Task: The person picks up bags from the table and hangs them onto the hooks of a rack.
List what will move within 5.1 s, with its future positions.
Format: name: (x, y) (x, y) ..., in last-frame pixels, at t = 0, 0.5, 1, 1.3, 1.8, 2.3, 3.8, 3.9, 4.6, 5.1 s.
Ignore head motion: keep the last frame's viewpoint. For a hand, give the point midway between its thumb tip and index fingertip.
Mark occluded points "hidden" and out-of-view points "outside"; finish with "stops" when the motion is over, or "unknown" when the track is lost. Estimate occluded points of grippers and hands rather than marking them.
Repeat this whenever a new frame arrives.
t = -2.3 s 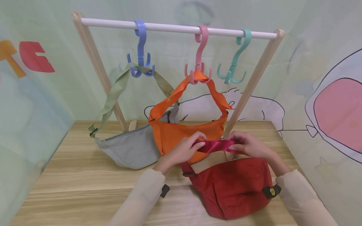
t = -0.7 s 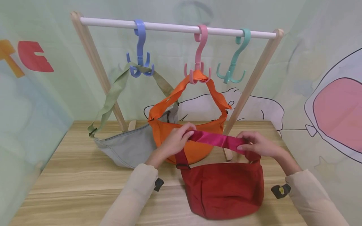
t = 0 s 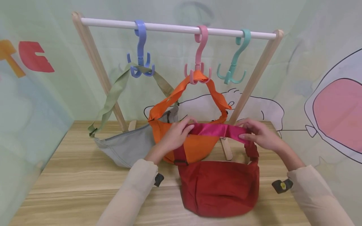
dark red shoulder bag: (219, 187) (219, 186) (219, 184) (218, 183) (218, 182) (217, 179) (217, 169) (217, 168) (218, 162) (218, 161)
left hand: (189, 125) (192, 123) (195, 122) (196, 119) (196, 116) (198, 114) (206, 102) (207, 101) (210, 93) (210, 90)
right hand: (231, 132) (233, 128) (236, 123) (237, 121) (238, 122) (239, 117) (245, 101) (246, 100) (248, 93) (249, 88)

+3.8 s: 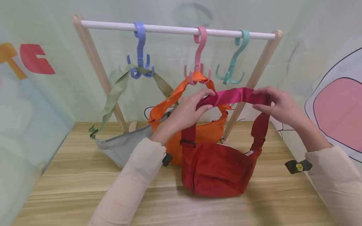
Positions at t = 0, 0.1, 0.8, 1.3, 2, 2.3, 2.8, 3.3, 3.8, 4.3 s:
dark red shoulder bag: (218, 169) (218, 168) (218, 162) (218, 161) (218, 154) (217, 151) (215, 149) stops
left hand: (206, 102) (207, 101) (210, 93) (210, 90) (211, 84) (212, 81) (211, 80) (211, 80) (209, 78) (211, 77)
right hand: (245, 101) (246, 100) (247, 93) (249, 88) (250, 80) (250, 78) (249, 75) (249, 73) (247, 73) (246, 74)

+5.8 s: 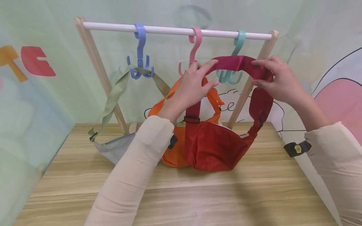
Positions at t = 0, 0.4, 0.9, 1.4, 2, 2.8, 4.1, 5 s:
dark red shoulder bag: (217, 146) (217, 146) (216, 146) (215, 147) (215, 147) (215, 147) (220, 152) (223, 155)
left hand: (210, 73) (210, 75) (211, 75) (211, 78) (211, 81) (212, 84) (212, 90) (213, 93)
right hand: (244, 74) (243, 76) (243, 77) (242, 79) (242, 80) (243, 84) (241, 86) (240, 88)

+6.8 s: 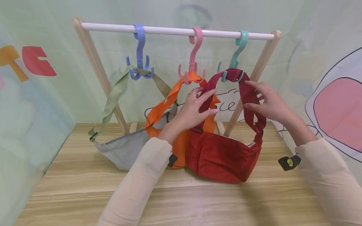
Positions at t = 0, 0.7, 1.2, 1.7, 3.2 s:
left hand: (209, 100) (207, 101) (201, 102) (194, 108) (171, 125)
right hand: (237, 94) (237, 96) (237, 97) (237, 99) (236, 116)

